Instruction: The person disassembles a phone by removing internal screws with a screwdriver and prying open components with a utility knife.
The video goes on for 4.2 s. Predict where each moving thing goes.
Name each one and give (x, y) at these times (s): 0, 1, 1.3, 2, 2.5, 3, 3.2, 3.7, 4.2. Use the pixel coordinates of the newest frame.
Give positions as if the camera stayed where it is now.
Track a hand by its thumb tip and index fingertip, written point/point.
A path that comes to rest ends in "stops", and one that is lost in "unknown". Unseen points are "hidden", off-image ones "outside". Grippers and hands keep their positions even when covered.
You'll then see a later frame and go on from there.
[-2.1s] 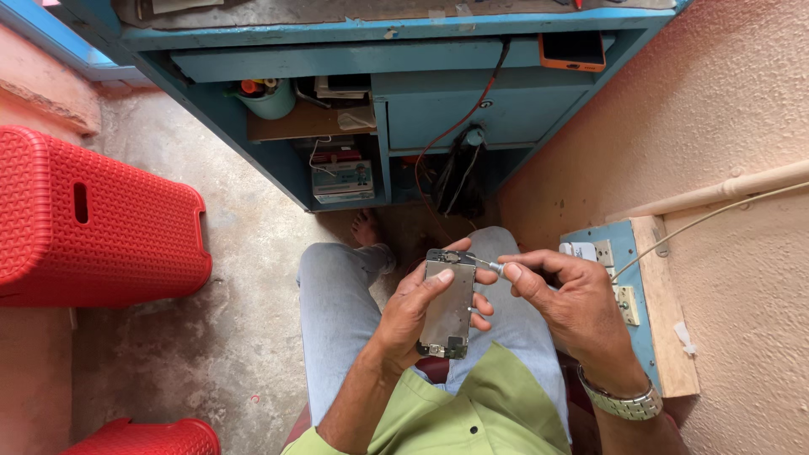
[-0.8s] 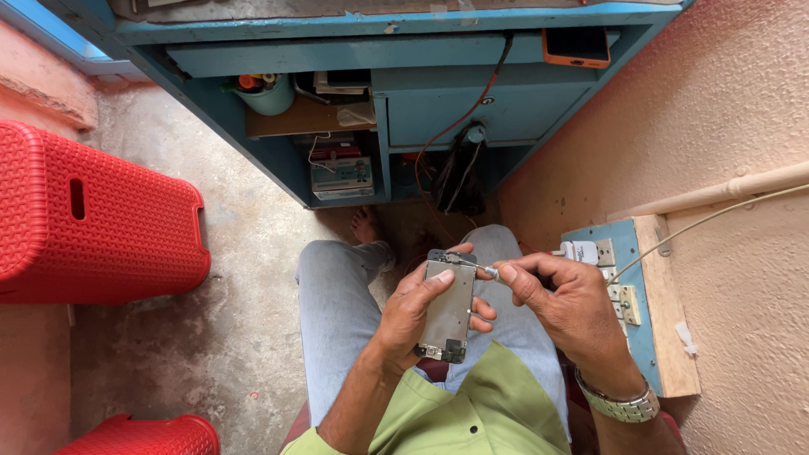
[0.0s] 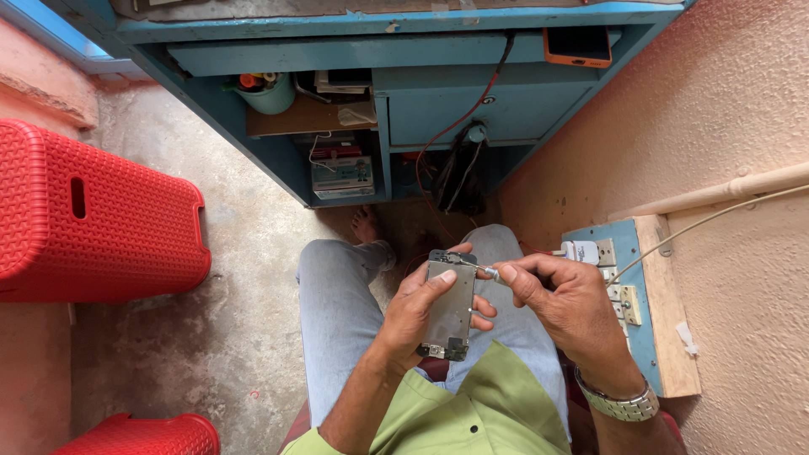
phone screen assembly with metal backplate: (446, 305) (448, 303) (451, 303) (450, 300) (447, 297) (428, 297) stops
silver and black precision screwdriver: (498, 273) (516, 276) (516, 276) (511, 279) (499, 278) (512, 276) (509, 278) (507, 276) (513, 273)
left hand: (450, 271)/(468, 248) (450, 271)/(468, 245) (455, 275)/(472, 249) (463, 279)/(470, 246) (452, 274)/(465, 248) (431, 267)/(441, 261) (431, 268)/(443, 256) (436, 270)/(445, 260) (437, 266)/(446, 237)
right hand: (505, 273)/(495, 271) (505, 276)/(502, 266) (500, 276)/(502, 263) (491, 278)/(502, 267) (481, 278)/(490, 263) (495, 285)/(498, 265) (490, 283)/(493, 262) (492, 281)/(493, 263) (497, 277)/(497, 259)

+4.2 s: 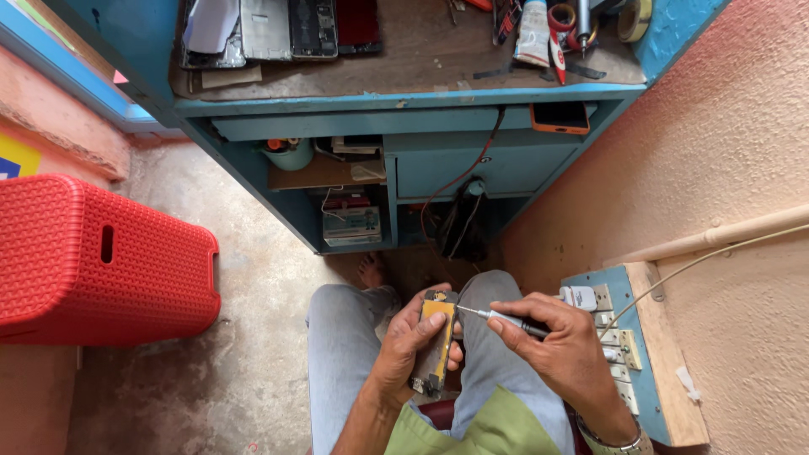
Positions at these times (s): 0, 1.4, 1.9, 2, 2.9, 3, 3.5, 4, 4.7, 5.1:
phone screen assembly with metal backplate: (434, 343) (426, 349) (422, 341) (422, 343) (415, 360) (412, 360) (407, 360) stops
silver and black precision screwdriver: (508, 321) (495, 335) (493, 333) (494, 334) (480, 350) stops
left hand: (438, 313)/(446, 286) (437, 328)/(435, 285) (435, 320)/(438, 292) (438, 319)/(436, 304) (438, 330)/(432, 327) (436, 332)/(430, 327) (426, 328)/(423, 326) (414, 328)/(417, 324) (417, 330)/(418, 321) (423, 334)/(417, 325)
right hand: (493, 325)/(493, 307) (480, 344)/(480, 323) (478, 343)/(478, 317) (479, 344)/(479, 319) (464, 359)/(477, 346) (462, 359)/(473, 348) (461, 357)/(464, 337) stops

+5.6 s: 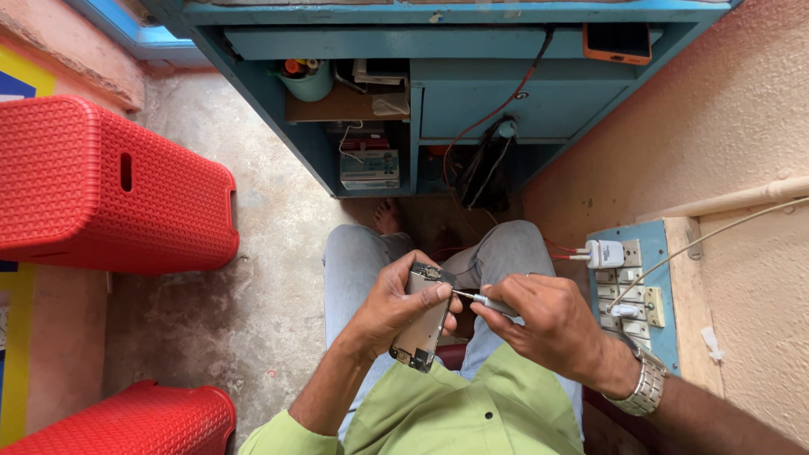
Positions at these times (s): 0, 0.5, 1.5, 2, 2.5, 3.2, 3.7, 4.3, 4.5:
phone screen assembly with metal backplate: (420, 317) (417, 316) (419, 313) (417, 308) (420, 304) (434, 274) (446, 248) stops
silver and black precision screwdriver: (493, 303) (486, 301) (490, 299) (490, 294) (493, 290) (538, 171) outside hidden hidden
left hand: (446, 287)/(436, 281) (440, 283)/(431, 279) (439, 284)/(434, 276) (438, 278)/(431, 269) (440, 275)/(432, 265) (452, 241)/(445, 233) (451, 220)/(445, 212) stops
right hand: (476, 313)/(493, 299) (471, 310)/(483, 295) (474, 306)/(475, 282) (472, 311)/(474, 276) (475, 299)/(474, 278) (535, 182)/(541, 159) outside outside outside

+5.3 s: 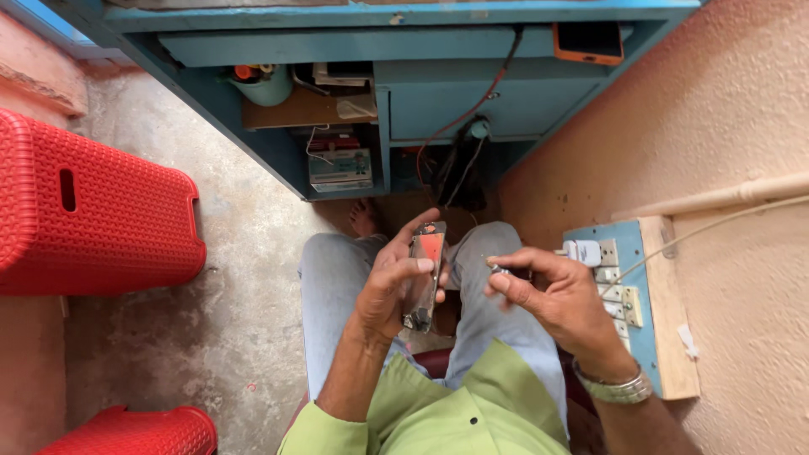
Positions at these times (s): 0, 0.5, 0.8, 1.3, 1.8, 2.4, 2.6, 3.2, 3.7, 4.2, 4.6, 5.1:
phone screen assembly with metal backplate: (423, 277) (424, 271) (424, 266) (428, 265) (424, 263) (425, 261) (424, 258) (423, 248) (423, 247) (420, 247) (418, 247) (410, 233)
silver and black precision screwdriver: (508, 272) (492, 305) (489, 315) (485, 314) (486, 314) (476, 318) (466, 310) (477, 306) (480, 303) (478, 300) (479, 300) (501, 242)
left hand: (428, 262)/(437, 214) (425, 260)/(429, 215) (429, 263)/(428, 212) (434, 263)/(429, 213) (436, 263)/(409, 204) (440, 265)/(401, 203) (439, 261)/(399, 201) (438, 254)/(394, 190) (436, 253)/(394, 188) (435, 250)/(394, 186) (434, 251)/(394, 188) (424, 239)/(394, 184)
right hand: (498, 283)/(491, 266) (481, 313)/(483, 291) (470, 319)/(472, 295) (468, 321)/(470, 296) (473, 321)/(473, 296) (461, 326)/(473, 309) (461, 322)/(466, 308) (459, 316)/(460, 284) (460, 314)/(456, 280) (460, 307)/(454, 283) (461, 309)/(460, 287) (487, 249)/(486, 230)

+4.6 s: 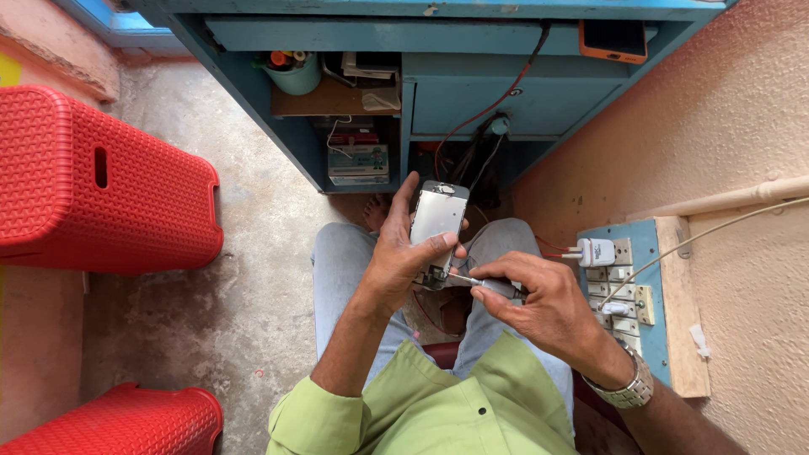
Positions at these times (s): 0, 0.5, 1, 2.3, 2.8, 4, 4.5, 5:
phone screen assembly with metal backplate: (436, 233) (429, 219) (409, 243) (447, 231) (462, 240) (443, 260) (437, 274) (439, 282)
silver and black precision screwdriver: (494, 287) (521, 229) outside (509, 211) (528, 234) (491, 316) (522, 299) (516, 260)
left hand: (453, 236)/(415, 175) (444, 224)/(416, 171) (417, 238)/(407, 210) (440, 248)/(444, 199) (431, 247)/(423, 175) (434, 229)/(439, 201) (441, 236)/(445, 217) (444, 253)/(447, 227)
right hand: (477, 294)/(477, 273) (507, 234)/(506, 216) outside (481, 230)/(472, 217) (490, 246)/(482, 234) (475, 282)/(472, 283) (513, 272)/(497, 267) (485, 258)/(484, 247)

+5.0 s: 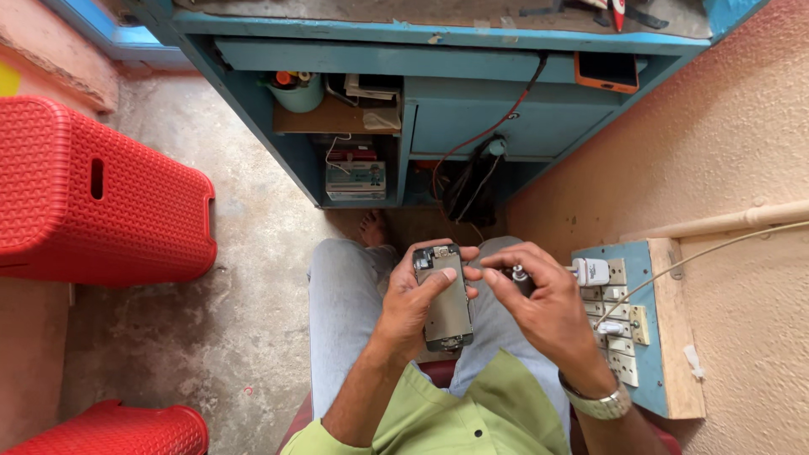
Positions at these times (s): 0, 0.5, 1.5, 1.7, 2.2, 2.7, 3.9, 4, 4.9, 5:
phone screen assembly with metal backplate: (444, 298) (446, 300) (444, 295) (445, 294) (441, 299) (434, 292) (411, 282) stops
silver and black precision screwdriver: (520, 278) (478, 271) (489, 242) (522, 83) outside outside outside outside outside outside
left hand: (450, 270)/(452, 244) (455, 278)/(454, 246) (449, 273)/(458, 244) (448, 272)/(455, 245) (443, 276)/(449, 251) (438, 272)/(444, 246) (420, 257)/(425, 240) (417, 261)/(421, 246) stops
right hand: (490, 275)/(488, 264) (455, 267)/(452, 249) (462, 232)/(474, 228) (498, 78)/(509, 78) outside outside outside outside outside outside

